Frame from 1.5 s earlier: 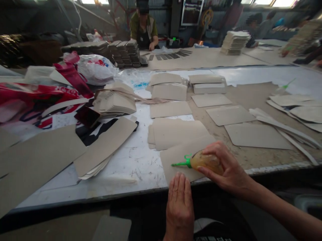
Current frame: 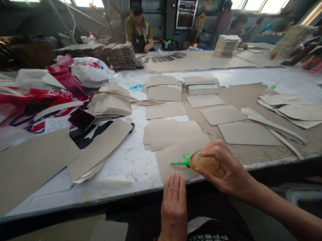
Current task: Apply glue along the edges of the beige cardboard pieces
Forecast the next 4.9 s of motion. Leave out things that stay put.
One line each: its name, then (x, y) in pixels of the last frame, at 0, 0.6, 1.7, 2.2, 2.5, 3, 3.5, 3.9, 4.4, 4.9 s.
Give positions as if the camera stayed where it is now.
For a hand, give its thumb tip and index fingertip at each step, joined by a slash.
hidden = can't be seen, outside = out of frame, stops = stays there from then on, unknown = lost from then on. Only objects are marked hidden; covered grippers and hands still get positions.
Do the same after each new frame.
glue squeeze bottle with green nozzle: (205, 163) (220, 159) (240, 156) (246, 158) (238, 156) (250, 165) (219, 163) (185, 166) (184, 165) (190, 162)
beige tabbed cardboard piece: (183, 161) (185, 162) (181, 168) (181, 168) (182, 169) (182, 173) (182, 178) (178, 179) stops
left hand: (177, 192)/(184, 179) (173, 193)/(183, 180) (191, 182)/(199, 169) (190, 182)/(198, 169) (190, 182)/(199, 170) (187, 189)/(200, 175) (194, 192)/(202, 178) (194, 188)/(197, 177) (192, 186)/(192, 175) (190, 187)/(193, 176)
right hand: (200, 165)/(201, 159) (214, 160)/(220, 152) (233, 158)/(236, 151) (239, 159)/(241, 154) (232, 157)/(235, 150) (241, 167)/(244, 160) (213, 163)/(218, 153) (183, 168)/(182, 162) (183, 168)/(180, 164) (189, 166)/(187, 160)

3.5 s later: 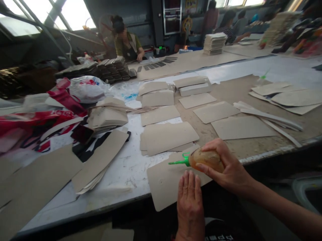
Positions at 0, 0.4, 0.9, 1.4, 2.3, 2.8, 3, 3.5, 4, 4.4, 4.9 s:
glue squeeze bottle with green nozzle: (205, 161) (174, 167) (173, 167) (179, 163) (205, 153) (227, 149) (227, 149) (195, 157) stops
left hand: (191, 192)/(197, 177) (191, 189)/(193, 176) (188, 187)/(187, 175) (186, 188)/(189, 176) stops
right hand: (200, 162)/(203, 152) (173, 170)/(170, 164) (173, 169)/(169, 166) (179, 167)/(175, 162) (204, 156)/(201, 152) (223, 152)/(222, 146) (224, 152)/(224, 146) (193, 159)/(191, 154) stops

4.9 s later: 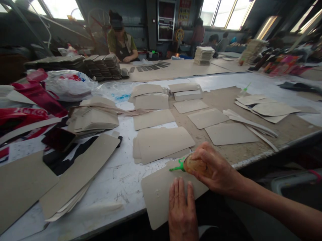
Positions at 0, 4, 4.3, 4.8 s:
glue squeeze bottle with green nozzle: (197, 165) hidden (213, 161) (179, 170)
beige tabbed cardboard piece: (175, 190) (221, 101) stops
beige tabbed cardboard piece: (165, 144) (177, 159) (174, 171) (171, 173)
left hand: (185, 198)/(190, 183) (185, 178)/(172, 163) (187, 188)/(180, 173) (187, 190)/(181, 176)

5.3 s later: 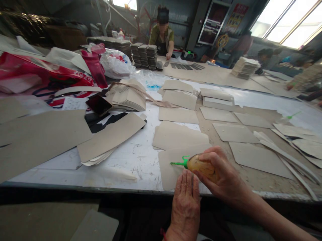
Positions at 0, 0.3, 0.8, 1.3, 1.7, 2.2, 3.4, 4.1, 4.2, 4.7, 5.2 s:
glue squeeze bottle with green nozzle: (202, 167) (204, 171) (253, 174) (256, 184) (248, 177) (244, 180) (207, 171) (214, 171) (220, 170) (246, 173) (236, 173)
beige tabbed cardboard piece: (185, 170) (185, 170) (182, 175) (178, 175) (178, 176) (182, 181) (180, 184) stops
left hand: (193, 191)/(195, 177) (194, 191)/(195, 178) (181, 201)/(190, 187) (189, 195)/(199, 181) (188, 195)/(201, 182) (191, 203)/(200, 190) (196, 205)/(199, 193) (194, 205)/(199, 191) (195, 205)/(199, 191) (192, 203)/(197, 190) (190, 204)/(198, 190)
right hand: (199, 169)/(200, 164) (202, 172)/(201, 167) (243, 175)/(250, 166) (248, 181)/(253, 176) (240, 177)/(245, 172) (236, 182)/(243, 174) (204, 172)/(204, 169) (212, 173)/(210, 168) (217, 173)/(217, 168) (242, 175)/(242, 168) (232, 175)/(233, 168)

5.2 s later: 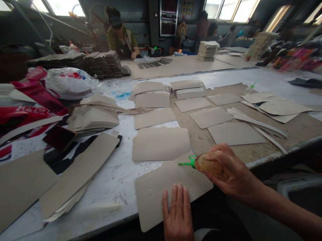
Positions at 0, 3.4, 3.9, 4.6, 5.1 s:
glue squeeze bottle with green nozzle: (210, 165) hidden hidden (256, 175) (185, 168)
beige tabbed cardboard piece: (172, 189) (256, 114) stops
beige tabbed cardboard piece: (162, 145) (162, 145) (162, 145) (175, 167) (173, 169)
left hand: (181, 210)/(186, 191) (202, 107)/(196, 103) (167, 173)/(159, 158) (192, 204)/(179, 189) (182, 196)/(175, 182)

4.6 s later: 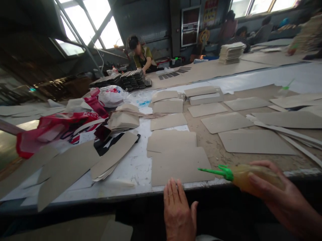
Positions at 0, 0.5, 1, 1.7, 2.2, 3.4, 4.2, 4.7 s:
glue squeeze bottle with green nozzle: (254, 179) (181, 161) (175, 164) (173, 164) (181, 159) (214, 165) (180, 168) (157, 170)
beige tabbed cardboard piece: (181, 166) (184, 167) (186, 169) (187, 169) (184, 173) (174, 179) (177, 187) (177, 187)
left hand: (192, 199)/(180, 182) (182, 189)/(177, 175) (181, 187)/(175, 175) (182, 188)/(177, 175) (176, 192)/(174, 179) (187, 189)/(189, 176) (179, 198)/(185, 187) (183, 199)/(184, 187)
right hand: (249, 175)/(252, 167) (178, 162)/(180, 156) (174, 166)/(173, 160) (172, 166)/(169, 161) (178, 159)/(180, 152) (209, 166)/(210, 160) (178, 170)/(178, 162) (157, 172)/(152, 168)

